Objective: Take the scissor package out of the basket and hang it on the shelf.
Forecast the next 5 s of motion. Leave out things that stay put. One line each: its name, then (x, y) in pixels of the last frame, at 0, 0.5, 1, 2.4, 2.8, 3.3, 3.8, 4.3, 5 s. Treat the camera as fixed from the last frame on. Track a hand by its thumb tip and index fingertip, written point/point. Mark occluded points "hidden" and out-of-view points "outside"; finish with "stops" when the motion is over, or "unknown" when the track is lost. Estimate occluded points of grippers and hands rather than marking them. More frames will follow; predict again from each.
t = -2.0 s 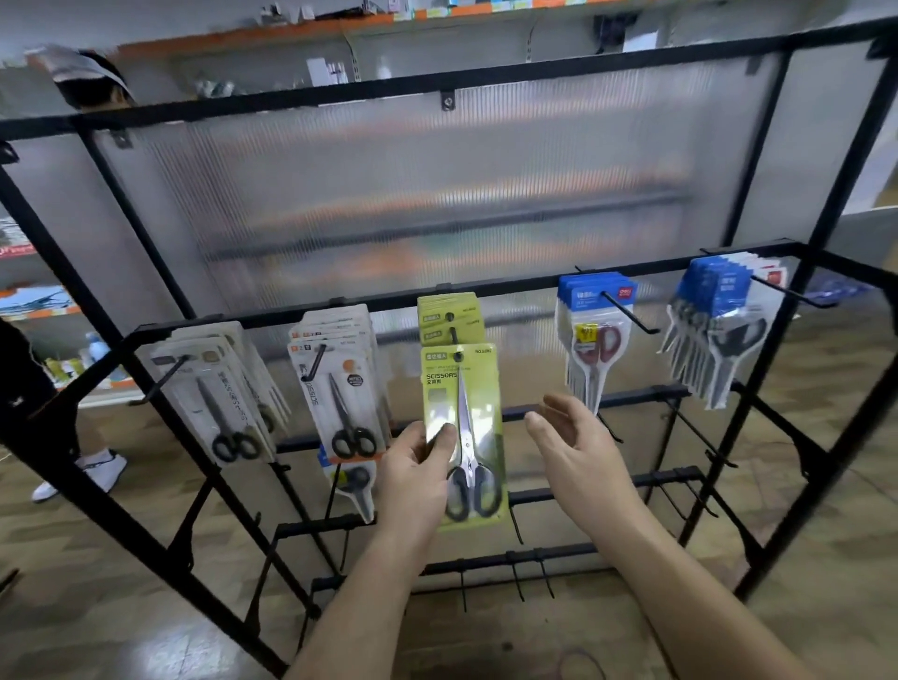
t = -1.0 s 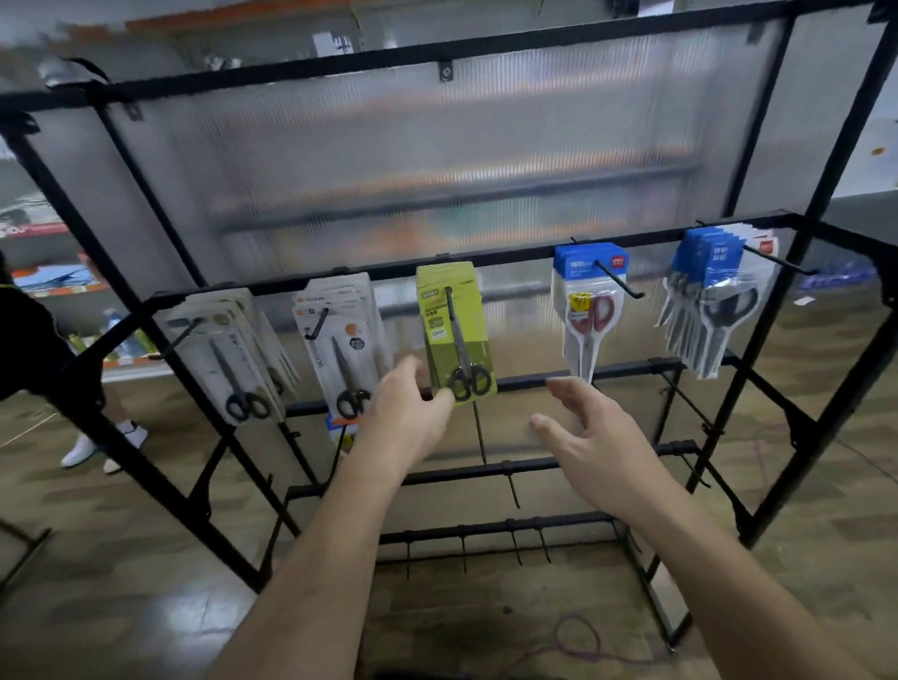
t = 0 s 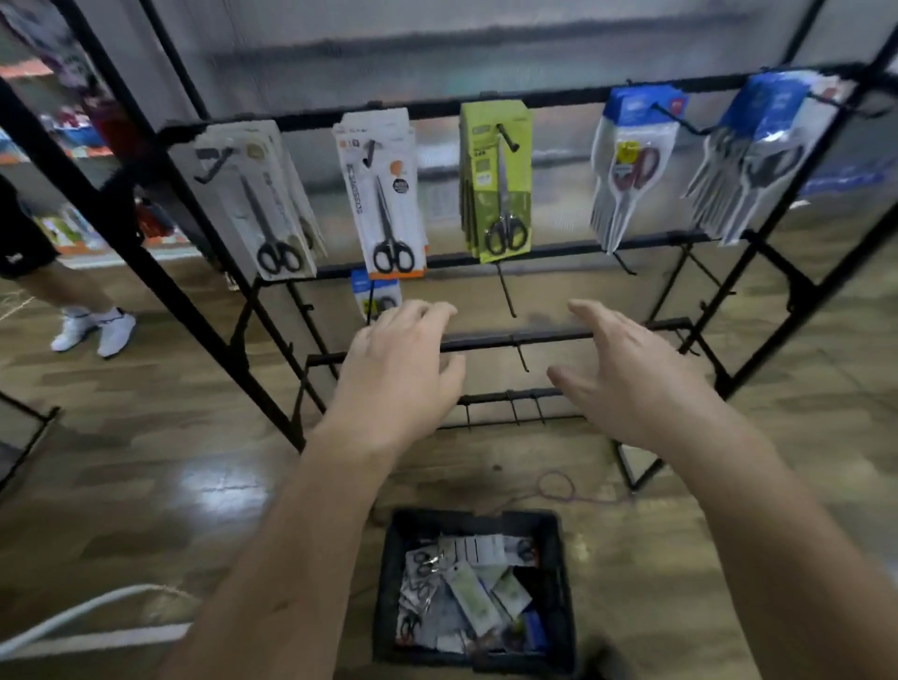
left hand: (460, 341)/(455, 296) (615, 370)/(588, 293) (643, 479)/(625, 375) (438, 601)/(436, 531) (495, 560)/(490, 508) (492, 565)/(485, 541) (478, 595)/(457, 583) (485, 583)/(473, 593) (470, 595)/(471, 601)
right hand: (550, 357)/(571, 290) (719, 387)/(725, 300) (744, 546)/(775, 433) (566, 672)/(569, 578) (590, 589)/(586, 530) (569, 577)/(566, 543) (502, 606)/(511, 599) (502, 602)/(521, 572) (524, 599)/(523, 599)

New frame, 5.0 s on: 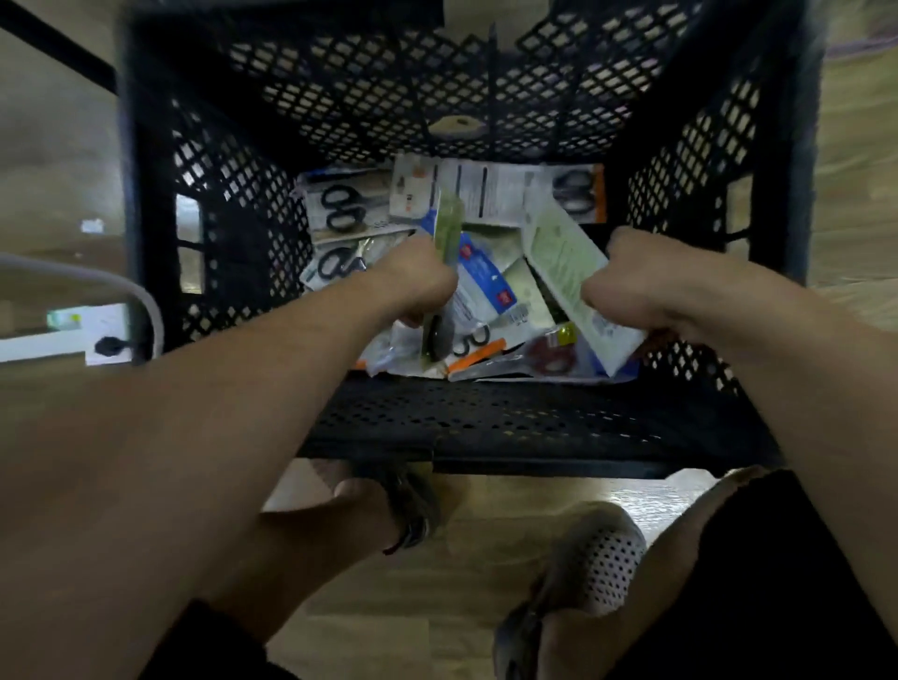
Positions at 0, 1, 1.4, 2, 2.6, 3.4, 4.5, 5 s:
green carded scissors package: (443, 273) (450, 212) (441, 234) (406, 216) (441, 181) (462, 162) (480, 140) (398, 134)
green carded scissors package: (578, 280) (531, 230) (550, 201) (546, 179) (579, 181) (588, 176) (687, 105) (670, 112)
left hand: (441, 283)/(446, 294) (443, 247)/(430, 220) (423, 224)/(429, 193) (386, 208)/(390, 185) (423, 166)/(452, 145) (446, 166)/(489, 130) (457, 156)/(471, 136) (397, 136)/(433, 121)
right hand: (598, 285)/(593, 285) (519, 245)/(463, 231) (506, 181)/(547, 142) (523, 221)/(513, 187) (554, 186)/(551, 166) (568, 182)/(562, 170) (661, 131)/(682, 126) (644, 127)/(663, 127)

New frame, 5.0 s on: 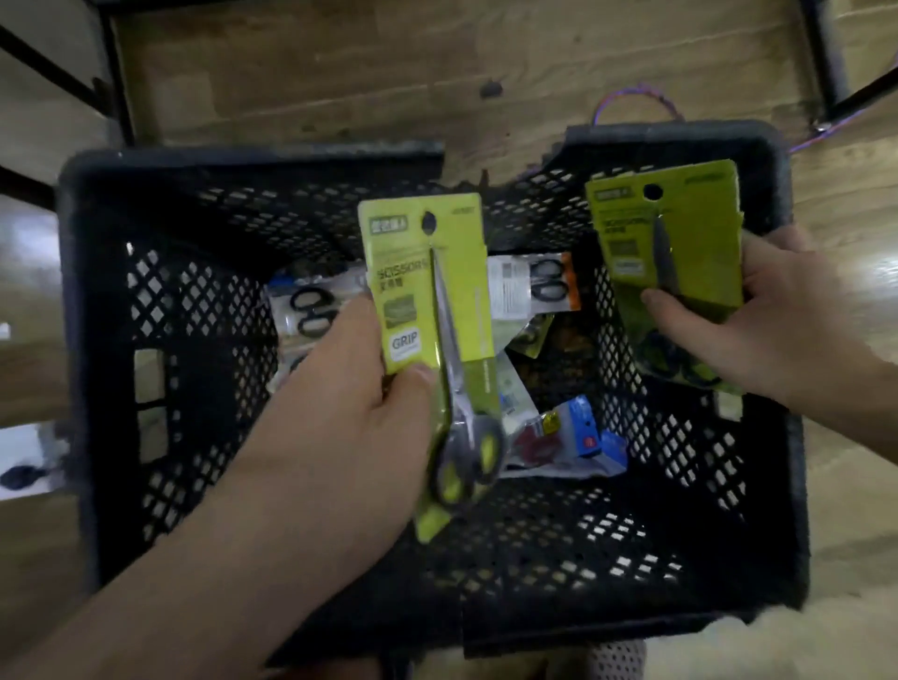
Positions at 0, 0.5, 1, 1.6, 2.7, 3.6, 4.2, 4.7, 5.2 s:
green carded scissors package: (438, 358) outside hidden hidden hidden hidden hidden hidden hidden

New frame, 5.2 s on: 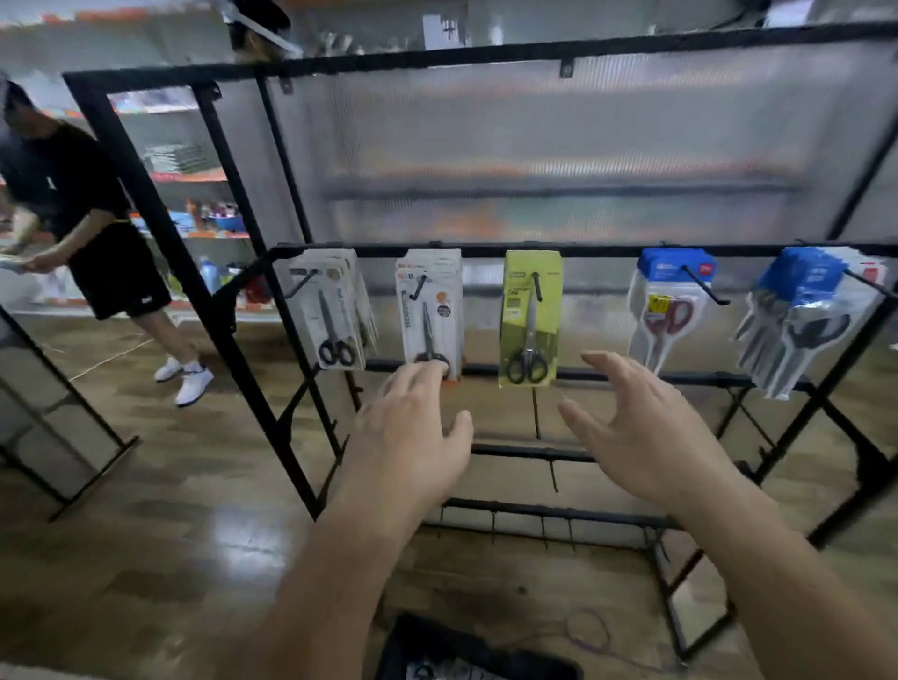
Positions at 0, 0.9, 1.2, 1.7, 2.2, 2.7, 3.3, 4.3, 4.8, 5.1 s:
left hand: (467, 401)/(449, 355) outside/(625, 636) outside outside outside/(472, 673) (446, 666)/(450, 599) outside outside outside outside
right hand: (560, 393)/(580, 336) outside outside outside outside outside/(580, 660) outside outside outside outside

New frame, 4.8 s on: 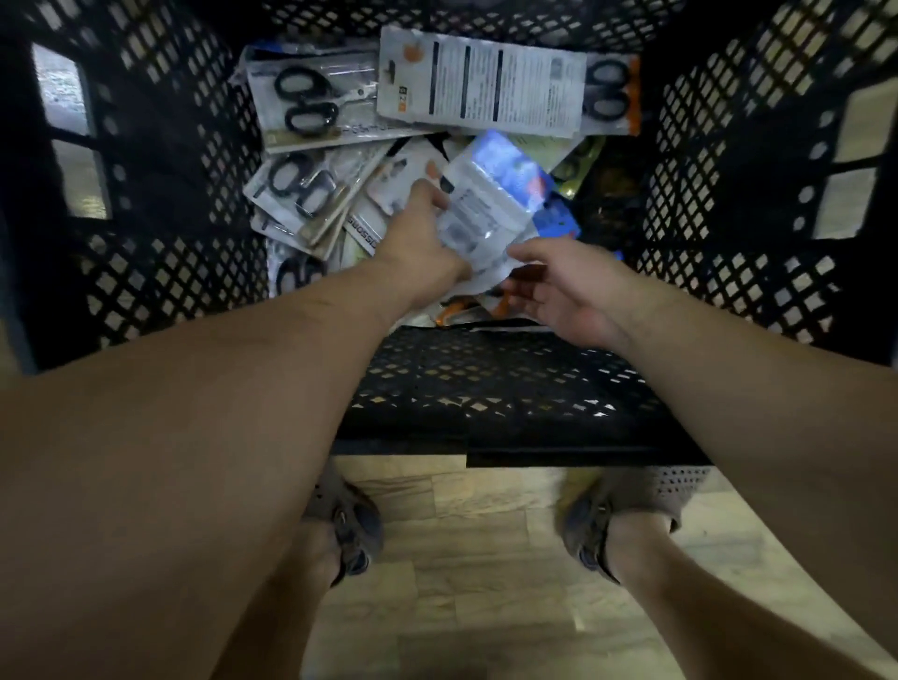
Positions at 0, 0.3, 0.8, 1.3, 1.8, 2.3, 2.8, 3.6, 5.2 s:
blue-topped clear scissors pouch: (480, 217) (605, 116) hidden hidden hidden hidden hidden hidden hidden
blue-topped clear scissors pouch: (540, 238) (624, 195) hidden hidden hidden hidden hidden hidden hidden
left hand: (480, 269)/(452, 210) (569, 184)/(587, 157) unknown
right hand: (505, 254)/(499, 253) (589, 180)/(569, 192) unknown

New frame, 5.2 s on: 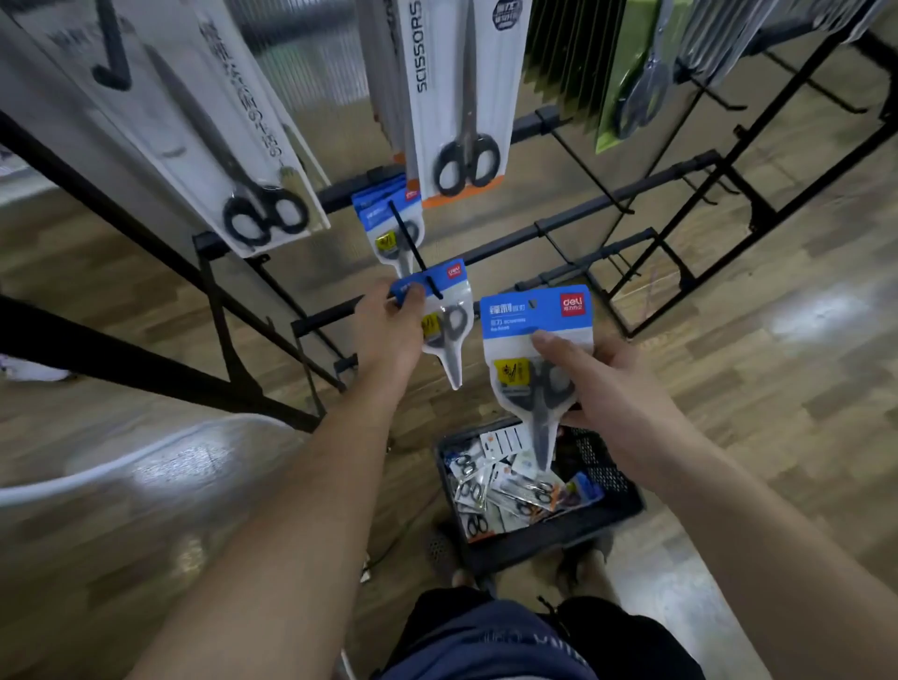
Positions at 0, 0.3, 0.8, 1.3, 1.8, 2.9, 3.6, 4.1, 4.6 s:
blue-topped clear scissors pouch: (442, 317) (400, 235) (382, 244) hidden hidden hidden hidden hidden hidden
blue-topped clear scissors pouch: (537, 367) (487, 372) (459, 344) (396, 237) stops
left hand: (417, 286)/(417, 299) (384, 217)/(386, 235) (373, 315)/(371, 303) (368, 333)/(365, 312) (552, 397)/(510, 309) outside outside outside outside
right hand: (534, 336)/(529, 347) (477, 339)/(478, 363) (436, 308)/(441, 334) (433, 299)/(466, 291) (664, 384)/(667, 284) outside outside outside outside

